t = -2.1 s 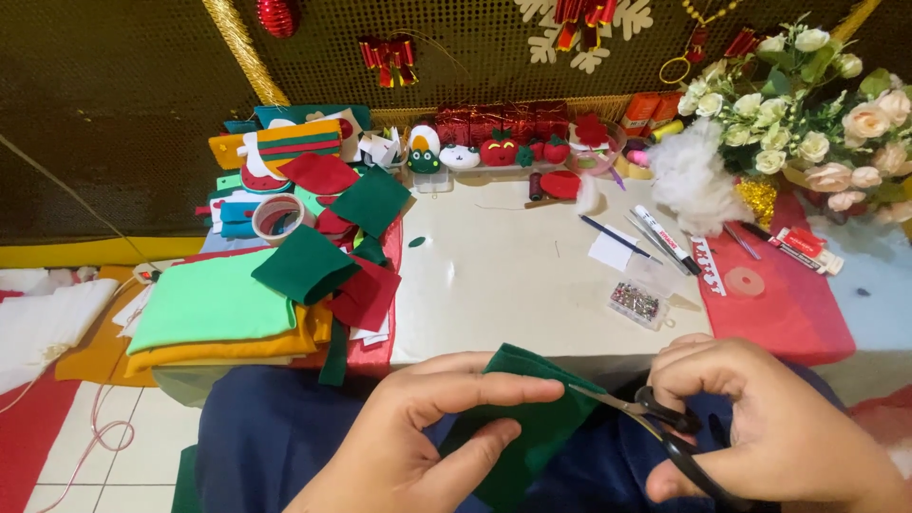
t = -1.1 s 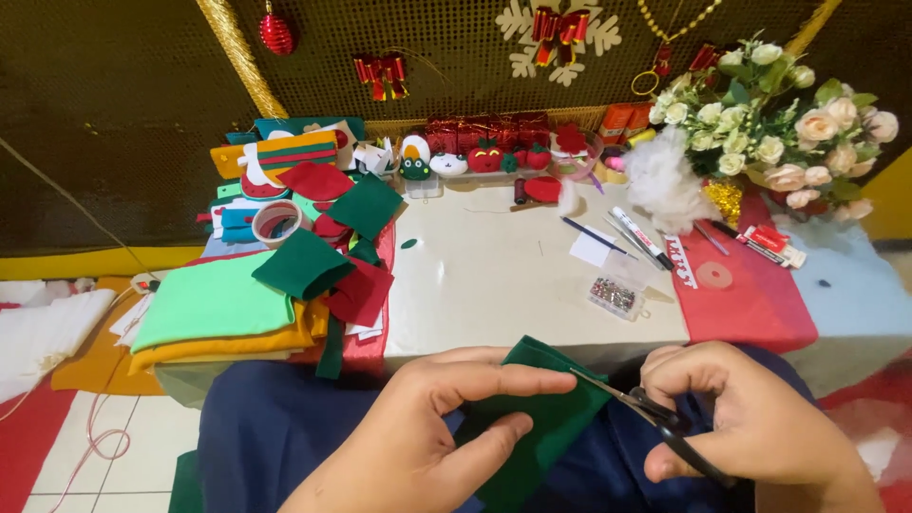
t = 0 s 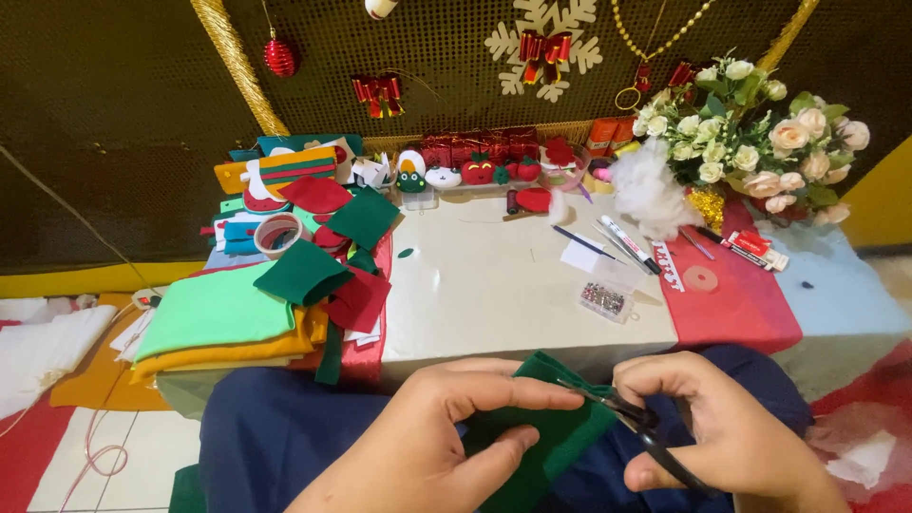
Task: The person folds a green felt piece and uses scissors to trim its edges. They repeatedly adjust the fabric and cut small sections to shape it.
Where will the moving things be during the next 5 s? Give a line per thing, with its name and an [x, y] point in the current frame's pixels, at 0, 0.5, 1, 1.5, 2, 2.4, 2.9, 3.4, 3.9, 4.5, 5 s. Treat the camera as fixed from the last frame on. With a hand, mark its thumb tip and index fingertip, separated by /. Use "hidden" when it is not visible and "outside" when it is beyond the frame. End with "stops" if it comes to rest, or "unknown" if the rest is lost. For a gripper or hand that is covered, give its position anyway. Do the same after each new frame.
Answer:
dark green felt piece: [553, 430] [556, 433] [559, 425] [538, 419] [531, 420] [529, 419] [511, 384] [502, 347] [491, 328] [489, 298] [492, 319]
black-handled scissors: [636, 419] [632, 420] [638, 412] [613, 413] [596, 422] [587, 418] [566, 389] [550, 363] [534, 346] [554, 294] [569, 274]
left hand: [528, 432]/[587, 402] [530, 436]/[592, 406] [541, 410]/[559, 371] [532, 356]/[483, 333] [525, 363]/[473, 331] [524, 363]/[472, 335] [510, 337]/[459, 318] [501, 310]/[457, 294] [491, 297]/[454, 287] [471, 278]/[441, 275] [486, 290]/[468, 275]
right hand: [615, 474]/[665, 427] [614, 468]/[659, 433] [623, 465]/[667, 423] [595, 460]/[639, 434] [579, 466]/[625, 443] [573, 455]/[600, 439] [547, 413]/[572, 414] [532, 376]/[560, 380] [513, 359]/[547, 363] [504, 326]/[532, 299] [514, 296]/[517, 292]

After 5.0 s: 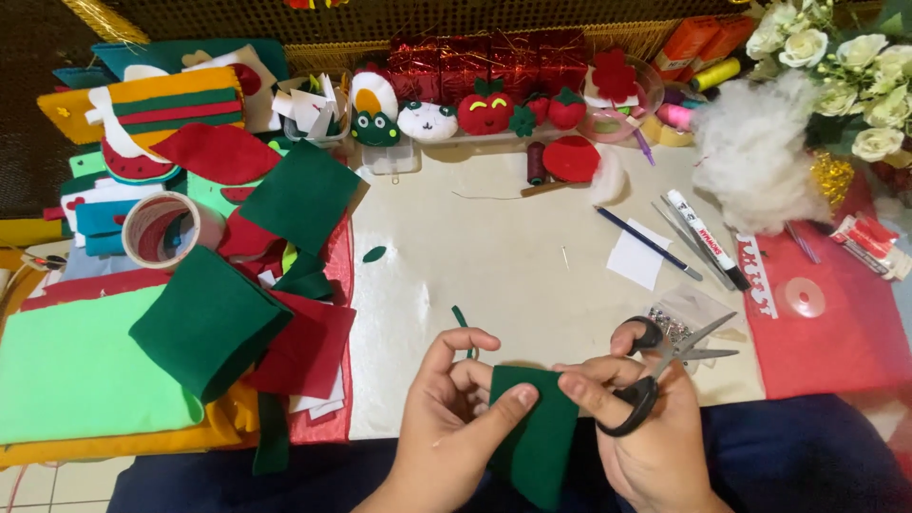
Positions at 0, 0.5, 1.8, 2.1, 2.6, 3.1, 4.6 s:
dark green felt piece: [536, 433] [503, 375] [537, 456] [523, 425] [483, 387] [487, 386] [547, 468]
black-handled scissors: [661, 362] [620, 387] [675, 411] [643, 425] [596, 383] [627, 366] [662, 420]
left hand: [527, 388]/[496, 350] [470, 362]/[444, 334] [534, 410]/[515, 419] [494, 372]/[483, 385] [489, 402]/[493, 323] [416, 357]/[474, 309] [532, 418]/[536, 409]
right hand: [566, 381]/[572, 378] [549, 418]/[560, 389] [585, 421]/[634, 396] [548, 468]/[550, 434] [546, 415]/[576, 351] [593, 379]/[584, 341] [566, 424]/[587, 416]

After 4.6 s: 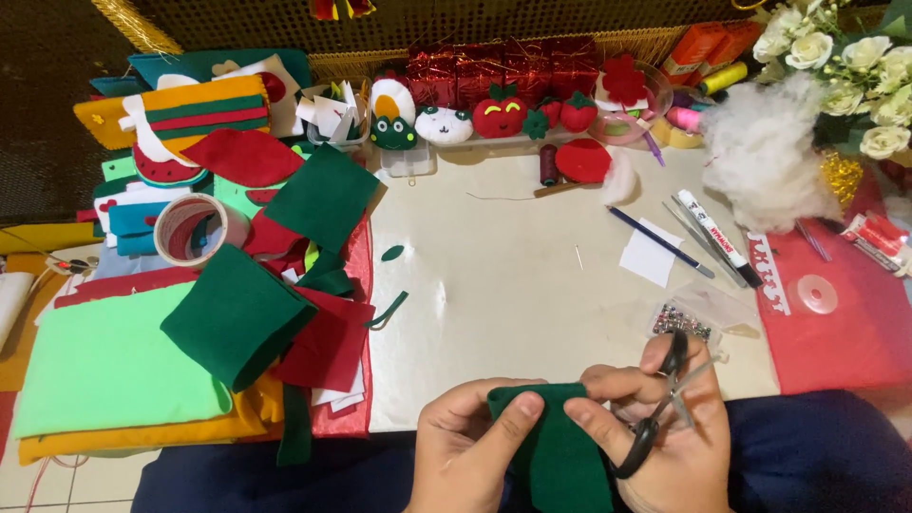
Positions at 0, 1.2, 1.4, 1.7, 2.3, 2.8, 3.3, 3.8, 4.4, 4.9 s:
dark green felt piece: [553, 449] outside outside outside outside outside outside outside outside outside
black-handled scissors: [667, 399] [637, 499] [654, 478] [670, 488] [648, 486] [676, 475] [667, 509] outside outside [662, 508]
left hand: [537, 400]/[541, 391] [508, 457]/[498, 467] [512, 466]/[495, 479] [521, 476]/[504, 489] [532, 486]/[511, 476] [501, 505]/[538, 461] [518, 512]/[542, 498] outside outside/[533, 489] outside/[540, 512]
right hand: [571, 405]/[592, 397] outside/[613, 467] outside/[696, 484] outside/[729, 498] outside/[603, 452] [557, 485]/[631, 436] outside/[617, 462] [583, 502]/[677, 465] outside/[665, 497] outside

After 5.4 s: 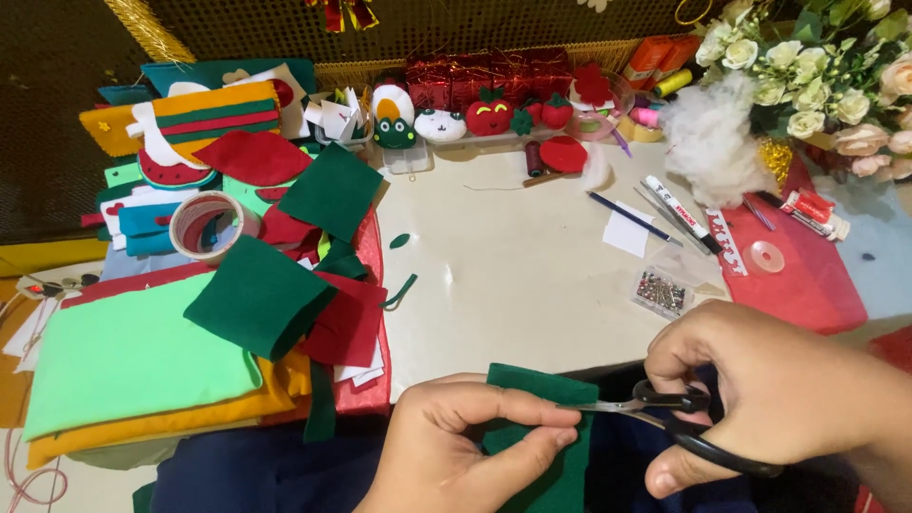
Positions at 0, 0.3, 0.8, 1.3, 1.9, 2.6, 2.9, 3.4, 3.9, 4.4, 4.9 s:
dark green felt piece: [542, 435] [543, 434] [544, 432] [546, 433] [544, 432] [538, 426] [544, 435] [523, 424] [529, 436] [545, 440] [543, 442]
black-handled scissors: [658, 410] [656, 409] [650, 409] [645, 411] [648, 407] [651, 399] [659, 403] [588, 423] [593, 370] [553, 376] [553, 376]
left hand: [571, 430]/[571, 413] [567, 426]/[571, 412] [567, 426]/[570, 408] [571, 428]/[575, 411] [569, 425]/[573, 415] [536, 377]/[497, 290] [541, 391]/[500, 293] [534, 395]/[494, 294] [521, 392]/[490, 295] [519, 382]/[475, 290] [521, 385]/[482, 297]
right hand: [647, 484]/[711, 419] [643, 479]/[713, 413] [638, 478]/[717, 403] [629, 485]/[701, 414] [650, 488]/[682, 412] [566, 430]/[621, 369] [571, 437]/[624, 378] [556, 448]/[591, 425] [572, 399]/[580, 408] [532, 450]/[540, 437] [542, 437]/[601, 422]

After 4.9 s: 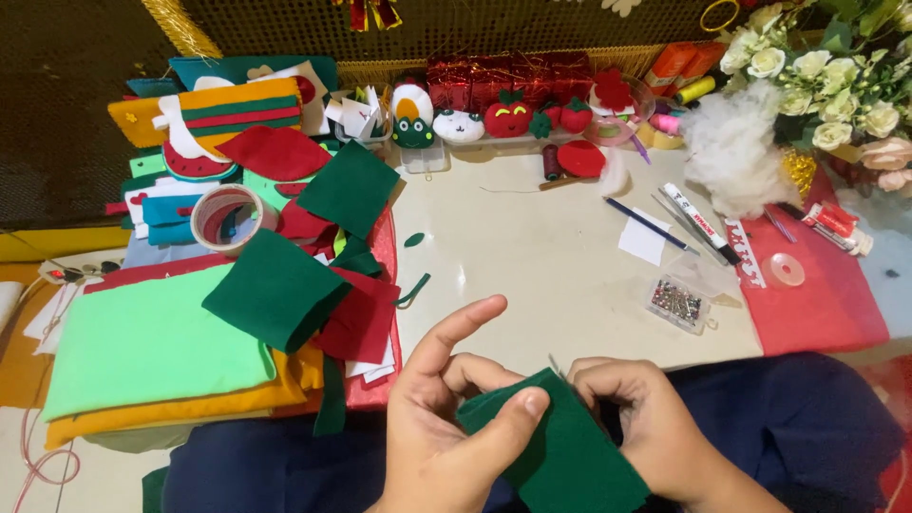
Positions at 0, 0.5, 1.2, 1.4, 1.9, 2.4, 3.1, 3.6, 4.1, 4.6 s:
dark green felt piece: [559, 447] [560, 441] [563, 444] [562, 446] [566, 447] [556, 442] [567, 446] [565, 444] [560, 432] [539, 394]
black-handled scissors: [567, 382] [570, 396] [573, 397] [578, 401] [579, 398] [592, 427] [569, 387] [565, 388] [553, 366] [527, 330]
left hand: [537, 390]/[500, 300] [534, 385]/[496, 301] [540, 385]/[499, 314] [550, 391]/[507, 322] [555, 393]/[522, 330] [546, 389]/[508, 328] [562, 396]/[524, 340] [559, 393]/[525, 344] [547, 381]/[515, 339] [518, 332]/[495, 303]
right hand: [554, 442]/[615, 430] [547, 429]/[604, 437] [548, 428]/[613, 435] [545, 435]/[615, 445] [550, 443]/[609, 445] [556, 442]/[617, 427] [543, 450]/[591, 440] [544, 442]/[611, 440] [540, 441]/[555, 436] [529, 409]/[562, 409]

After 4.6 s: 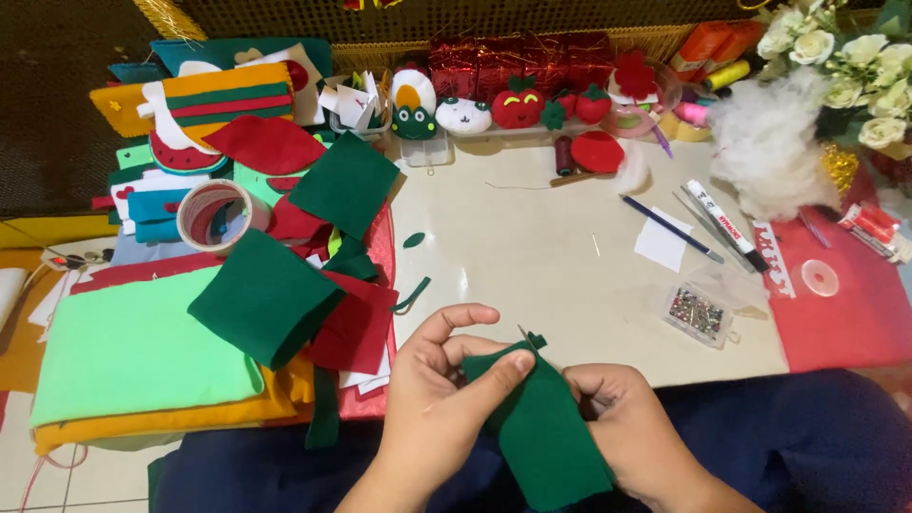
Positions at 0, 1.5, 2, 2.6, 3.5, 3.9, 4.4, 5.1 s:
dark green felt piece: [544, 425] [563, 420] [564, 426] [566, 423] [509, 345] [501, 327] [479, 321] [472, 330]
black-handled scissors: [533, 345] [647, 343] [656, 355] [661, 359] [656, 361] [655, 359] [594, 309] [591, 422]
small green felt square scrap: hidden [651, 306] [660, 328] [666, 358] hidden hidden hidden [562, 305]
left hand: [523, 356]/[498, 320] [544, 366]/[517, 298] [544, 368]/[510, 305] [541, 364]/[513, 315] [545, 391]/[409, 328] [550, 373]/[542, 321] [539, 372]/[519, 309] [543, 385]/[506, 315]
right hand: [533, 430]/[569, 434] [575, 361]/[616, 322] [579, 362]/[629, 336] [579, 364]/[633, 340] [574, 382]/[633, 342] [576, 375]/[632, 341] [575, 337]/[614, 296] [557, 485]/[601, 457]

